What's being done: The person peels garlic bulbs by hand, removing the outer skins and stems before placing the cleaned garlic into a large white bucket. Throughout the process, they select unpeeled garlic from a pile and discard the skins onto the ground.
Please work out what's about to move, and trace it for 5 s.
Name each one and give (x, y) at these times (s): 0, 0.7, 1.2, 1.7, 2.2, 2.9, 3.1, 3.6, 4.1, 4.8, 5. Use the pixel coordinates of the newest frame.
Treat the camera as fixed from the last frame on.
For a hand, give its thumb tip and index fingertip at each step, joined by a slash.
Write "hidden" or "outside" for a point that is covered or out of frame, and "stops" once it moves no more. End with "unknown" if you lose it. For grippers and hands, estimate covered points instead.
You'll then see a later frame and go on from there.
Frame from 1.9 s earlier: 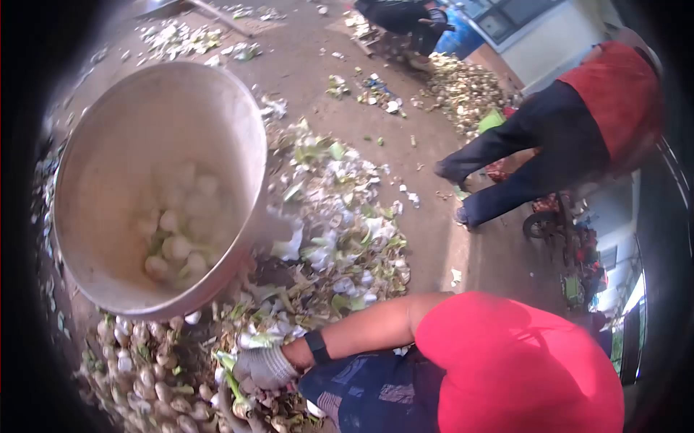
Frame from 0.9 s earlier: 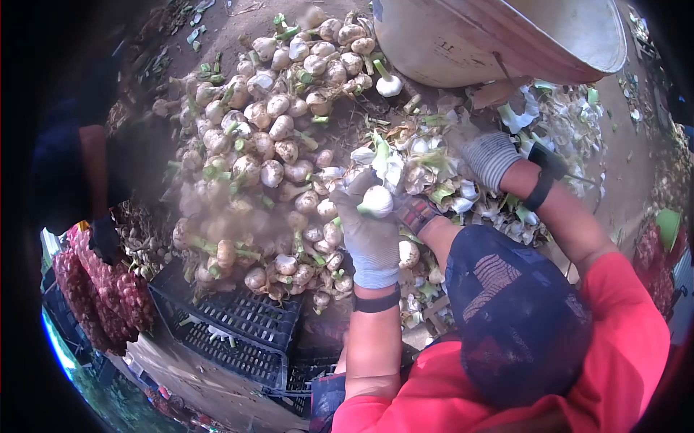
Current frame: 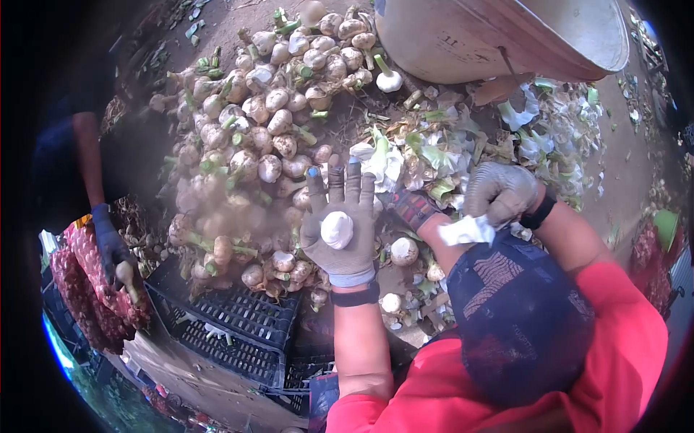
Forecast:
white garlic bulb with green stem: (388, 80) (384, 110) hidden hidden hidden hidden hidden hidden hidden hidden hidden
garlic bulb with long green stem: hidden hidden hidden hidden (321, 231) (364, 207) (369, 199) (376, 196) (368, 183) (345, 178) (366, 187)
right hand: (484, 222)/(477, 228) (437, 124)/(409, 93) (413, 230)/(386, 193) (354, 231)/(323, 220) (349, 200)/(329, 173) (389, 204)/(371, 195) (395, 186)/(383, 184) (400, 189)/(391, 193) (401, 192)/(379, 181) (470, 159)/(431, 136) (432, 173)/(419, 129)

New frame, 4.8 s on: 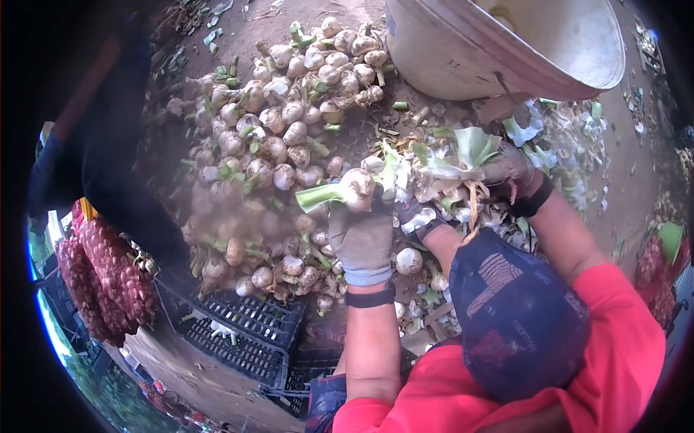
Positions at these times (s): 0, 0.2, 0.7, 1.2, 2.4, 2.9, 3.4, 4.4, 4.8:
garlic bulb with long green stem: (355, 189) (373, 199) (391, 210) (385, 221) (393, 145) (372, 180) (346, 211) (352, 235) (382, 221)
left hand: (333, 206)/(344, 176) (350, 198)/(353, 175) (359, 182)/(401, 173) (354, 190)/(397, 187) (395, 232)/(355, 181) (415, 243)/(344, 185) (321, 208)/(315, 187) (326, 226)/(330, 176) (391, 206)/(380, 170)
right hand: (468, 175)/(435, 153) (436, 186)/(425, 145) (406, 195)/(401, 203) (401, 189)/(383, 186) (437, 145)/(412, 160) (408, 175)/(388, 187) (426, 184)/(422, 155) (444, 238)/(441, 222) (402, 223)/(404, 214)

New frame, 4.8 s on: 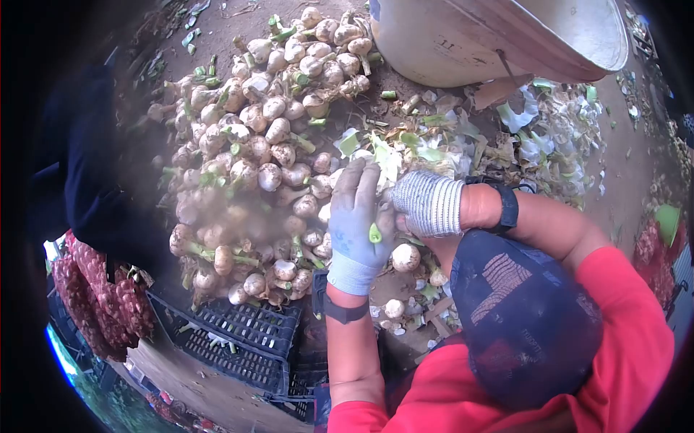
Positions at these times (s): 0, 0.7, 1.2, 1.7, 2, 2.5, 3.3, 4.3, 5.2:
garlic bulb with long green stem: (375, 220) (330, 231) (213, 346) hidden hidden hidden hidden hidden hidden
large garlic bulb with green stem: hidden hidden (373, 221) (361, 227) (381, 223) (376, 232) (363, 227) (244, 270) hidden
heap of garlic skins: (410, 155) (410, 155) (410, 155) (410, 155) (410, 155) (410, 155) (410, 155) (410, 155) (502, 189)
left hand: (384, 203)/(370, 165) (288, 214)/(303, 171) (314, 329)/(276, 322) (365, 233)/(352, 214) (403, 230)/(353, 199) (375, 252)/(358, 196) (339, 212)/(344, 208) (224, 322)/(217, 294) (357, 252)/(347, 234)
right hand: (397, 220)/(398, 210) (446, 173)/(423, 161) (399, 214)/(380, 203) (381, 218)/(368, 198) (382, 214)/(382, 191) (412, 219)/(391, 206) (427, 203)/(417, 161) (499, 165)/(489, 147) (524, 161)/(516, 139)

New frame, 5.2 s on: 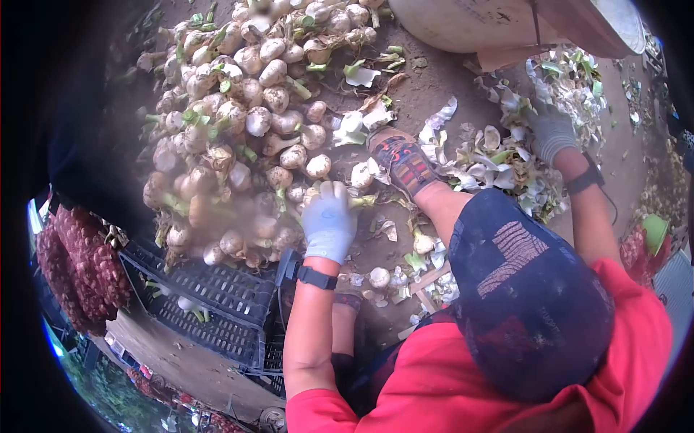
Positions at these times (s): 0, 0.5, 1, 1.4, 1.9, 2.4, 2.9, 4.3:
garlic bulb with green stem: (338, 199) (356, 158) (380, 150) (390, 152) (392, 137) (431, 196) (399, 149) (385, 169)
heap of garlic skins: (507, 157) (549, 101) stops
left hand: (347, 210)/(337, 188) (380, 177)/(329, 141) (388, 169)/(356, 124) (402, 173)/(359, 126) (345, 167)/(339, 147) (387, 190)/(383, 183) (386, 175)/(376, 167) (362, 177)/(346, 173)
right hand: (530, 133)/(524, 110) (360, 135)/(366, 141) (392, 136)/(381, 136) (399, 137)/(395, 146) (415, 167)/(404, 170) (416, 140)/(413, 126) (433, 100)/(420, 64) (416, 172)/(391, 149)

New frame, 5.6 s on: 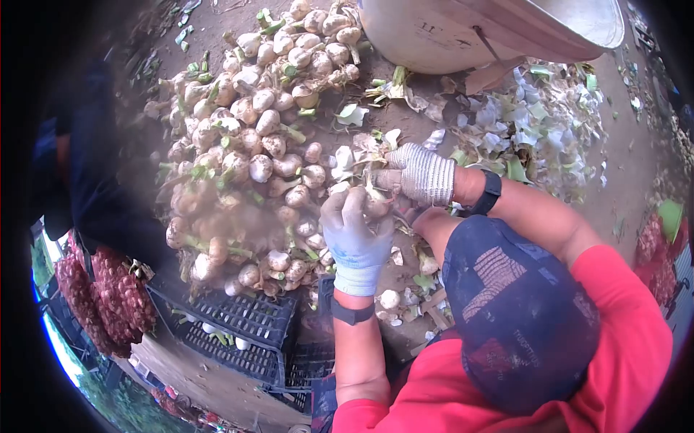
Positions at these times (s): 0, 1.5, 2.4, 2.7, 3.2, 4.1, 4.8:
garlic bulb with green stem: (374, 202) (372, 210) (379, 205) (318, 212) (347, 175) hidden hidden
left hand: (377, 211)/(360, 188) (348, 201)/(355, 192) (384, 221)/(384, 204) (295, 223)/(300, 201) (318, 192)/(327, 174) (358, 135)/(341, 109) (320, 153)/(314, 147)
right hand: (373, 180)/(379, 182) (446, 169)/(434, 177) (393, 199)/(394, 187) (453, 273)/(445, 272) (380, 193)/(376, 173) (398, 152)/(386, 134) (388, 166)/(372, 163)

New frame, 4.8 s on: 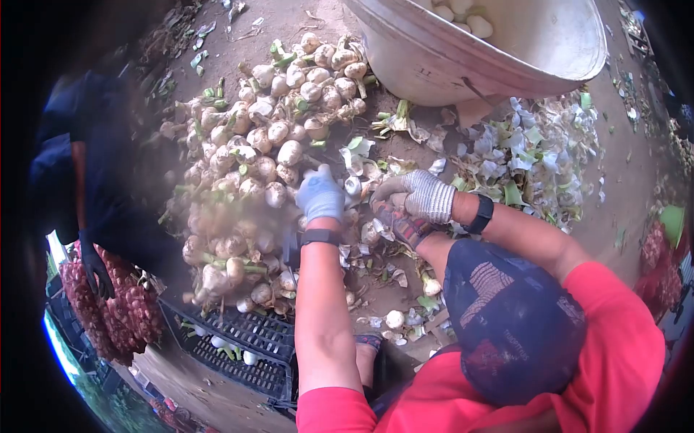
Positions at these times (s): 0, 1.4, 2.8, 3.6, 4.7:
garlic bulb with slender stem: (317, 179) (366, 236) (399, 116) hidden hidden
small garlic bulb: hidden hidden hidden (354, 216) (379, 220)
left hand: (330, 183)/(325, 177) (331, 237)/(348, 231) (278, 231)/(282, 147) (350, 217)/(337, 197) (388, 232)/(366, 203)
right hand: (392, 196)/(378, 193) (417, 183)/(406, 190) (395, 199)/(374, 174) (371, 223)/(361, 201) (378, 203)/(390, 213)

